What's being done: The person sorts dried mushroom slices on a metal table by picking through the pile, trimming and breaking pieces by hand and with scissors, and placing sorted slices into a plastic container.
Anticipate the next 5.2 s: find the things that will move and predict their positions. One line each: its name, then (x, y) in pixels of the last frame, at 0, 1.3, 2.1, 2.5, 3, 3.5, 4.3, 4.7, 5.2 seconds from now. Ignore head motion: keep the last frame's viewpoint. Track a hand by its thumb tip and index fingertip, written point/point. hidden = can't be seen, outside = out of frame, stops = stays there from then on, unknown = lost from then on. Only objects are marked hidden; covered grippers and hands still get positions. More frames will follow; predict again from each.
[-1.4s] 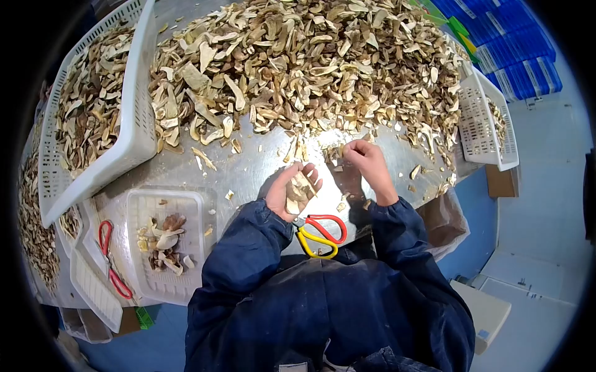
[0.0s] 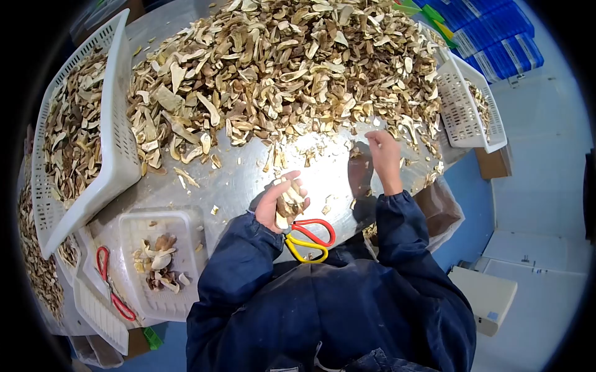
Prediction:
handful of dried mushroom pieces: (290, 202) (288, 202) (292, 203) (289, 204) (288, 203) (149, 264) (154, 265) hidden hidden
small pale mushroom slice: hidden hidden hidden hidden hidden hidden (320, 167) (314, 199) hidden
left hand: (287, 182)/(294, 173) (285, 181)/(293, 173) (293, 182)/(301, 171) (291, 182)/(300, 177) (287, 181)/(294, 177) (149, 258)/(145, 250) (301, 184)/(299, 166) (314, 201)/(320, 197) (295, 183)/(304, 176)
right hand: (367, 139)/(369, 135) (347, 132)/(350, 126) (306, 171)/(309, 187) (301, 197)/(310, 186) (327, 149)/(326, 148) (341, 131)/(320, 116) (320, 166)/(324, 160) (327, 181)/(326, 192) (326, 166)/(326, 174)

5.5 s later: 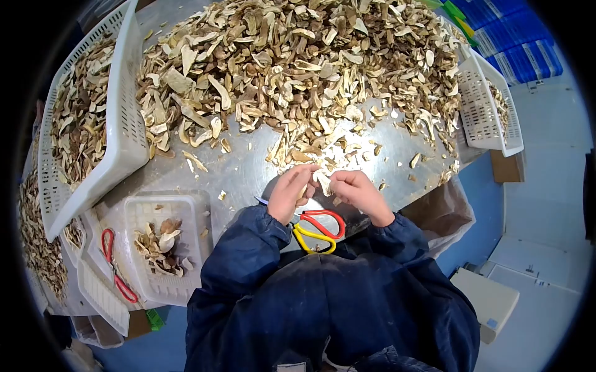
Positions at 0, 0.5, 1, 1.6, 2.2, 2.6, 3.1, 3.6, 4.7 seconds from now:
handful of dried mushroom trimmings: hidden hidden (308, 188) (303, 198) (303, 202) (298, 195) (291, 187) (288, 186) (292, 189)
thin mushroom slice: hidden hidden hidden hidden (325, 159) (308, 178) hidden hidden hidden
left hand: (307, 171)/(318, 167) (320, 186)/(322, 183) (322, 191)/(325, 192) (309, 169)/(324, 174) (314, 180)/(318, 167) (315, 179)/(315, 173) (289, 165)/(296, 168) (281, 158)/(292, 143) (287, 160)/(298, 157)
right hand: (332, 183)/(330, 192) (327, 193)/(332, 193) (345, 143)/(350, 140) (342, 150)/(341, 146) (336, 156)/(339, 162) (321, 180)/(323, 182) (323, 180)/(324, 185) (331, 133)/(331, 130) (330, 143)/(323, 143)

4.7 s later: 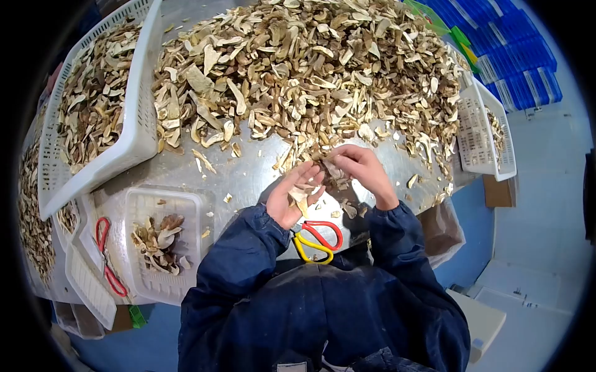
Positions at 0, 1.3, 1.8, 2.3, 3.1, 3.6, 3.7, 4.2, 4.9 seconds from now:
handful of dried mushroom trimmings: (299, 198) hidden (297, 201) (295, 196) (300, 200) (302, 209) (303, 210) (299, 200) (302, 201)
broad pale mushroom slice: hidden hidden hidden (327, 158) (333, 164) (317, 183) (317, 184) hidden hidden
left hand: (297, 169)/(307, 168) (322, 201)/(327, 197) (297, 173)/(307, 164) (289, 173)/(297, 159) (296, 172)/(307, 167) (313, 183)/(321, 178) (314, 185)/(323, 181) (299, 175)/(307, 171) (300, 173)/(301, 182)
right hand: (338, 158)/(331, 157) (322, 191)/(332, 191) (354, 154)/(355, 144) (332, 160)/(329, 168) (341, 174)/(342, 176) (328, 187)/(328, 189) (331, 187)/(333, 187) (349, 181)/(350, 185) (353, 144)/(352, 132)

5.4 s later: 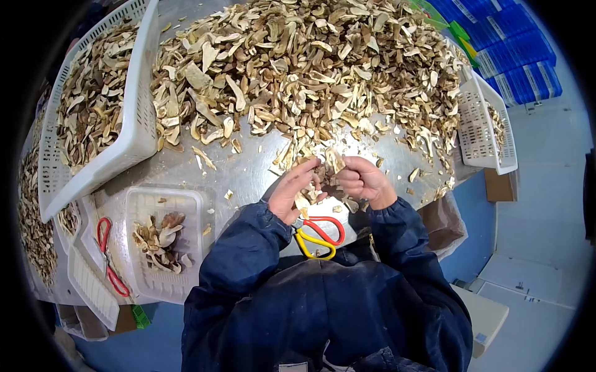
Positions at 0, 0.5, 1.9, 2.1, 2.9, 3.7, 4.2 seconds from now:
handful of dried mushroom trimmings: (305, 198) (307, 204) (253, 172) (245, 171) (241, 170) (245, 170) (247, 170)
tan mushroom slice: (334, 160) (320, 178) hidden hidden hidden hidden hidden
left hand: (309, 173)/(318, 164) (315, 182)/(320, 180) (231, 157)/(230, 149) (220, 156)/(219, 150) (216, 155)/(216, 148) (222, 154)/(223, 148) (225, 154)/(225, 148)
right hand: (343, 159)/(346, 166) (323, 183)/(328, 187) (341, 152)/(331, 157) (331, 151)/(324, 152) (296, 170)/(297, 161) (332, 136)/(332, 140) (316, 146)/(312, 138)

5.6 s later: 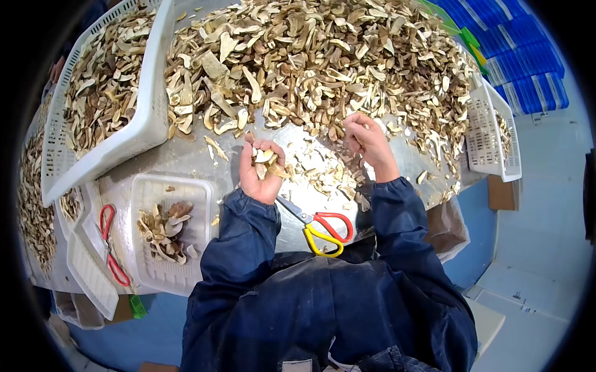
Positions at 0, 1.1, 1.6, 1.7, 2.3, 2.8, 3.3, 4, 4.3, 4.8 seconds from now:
scissors with red and yellow handles: (314, 225) (314, 225) (314, 225) (314, 225) (314, 225) (314, 225) (314, 225) (309, 223) (376, 233) (421, 244)
small clear plastic container: (172, 232) (172, 232) (172, 232) (172, 232) (172, 232) (172, 232) (171, 243) (223, 241) stops
handful of dried mushroom trimmings: (266, 163) (269, 164) (270, 164) (269, 164) (269, 164) (273, 165) (158, 238) hidden hidden hidden
bunch of small mushroom scraps: (321, 169) (321, 169) (321, 169) (321, 169) (321, 169) (321, 169) (321, 169) (321, 169) (325, 173) (427, 213)
left hand: (245, 144)/(246, 137) (249, 145)/(249, 139) (250, 145)/(251, 137) (249, 145)/(250, 138) (250, 144)/(251, 138) (249, 148)/(251, 142) (147, 262)/(141, 248) (260, 201)/(255, 180) (296, 193)/(276, 158) (426, 229)/(439, 202)
right hand: (350, 124)/(348, 128) (340, 136)/(347, 135) (338, 146)/(336, 136) (335, 146)/(332, 136) (321, 135)/(324, 134) (328, 123)/(330, 125) (190, 209)/(188, 211) (339, 241)/(337, 217) (387, 238)/(390, 218) (431, 246)/(428, 227)

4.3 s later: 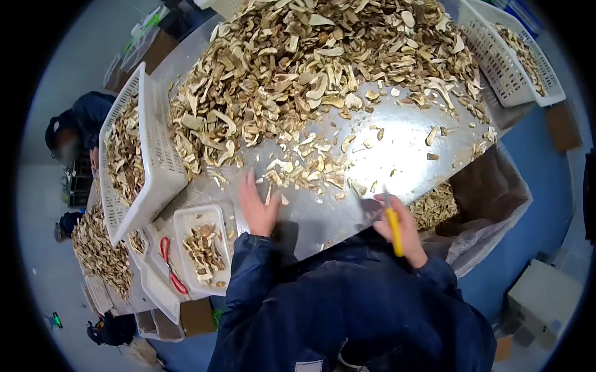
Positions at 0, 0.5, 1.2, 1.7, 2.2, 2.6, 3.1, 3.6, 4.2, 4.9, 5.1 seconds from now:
scissors with red and yellow handles: (384, 216) (441, 219) (390, 178) (346, 206) (325, 210) stops
bunch of small mushroom scraps: (307, 169) (448, 177) hidden hidden hidden hidden hidden hidden hidden hidden hidden
long cream mushroom slice: hidden hidden hidden hidden hidden (316, 121) (316, 124) (312, 148) (292, 163) hidden hidden
left hand: (280, 195)/(252, 172) (442, 199)/(450, 160) (314, 118)/(313, 88) (254, 143)/(258, 131) (301, 115)/(303, 106) (302, 130)/(303, 117) (306, 140)/(306, 131) (308, 154)/(307, 162) (291, 163)/(301, 170) (306, 170)/(307, 178) (289, 160)/(270, 153)
right hand: (376, 222)/(377, 197) (430, 222)/(432, 196) (380, 182)/(385, 163) (353, 209)/(354, 188) (333, 215)/(335, 202) (329, 124)/(326, 124) (322, 119)/(325, 124) (317, 150)/(314, 144) (310, 159)/(308, 154) (302, 149)/(308, 157) (339, 96)/(337, 108)

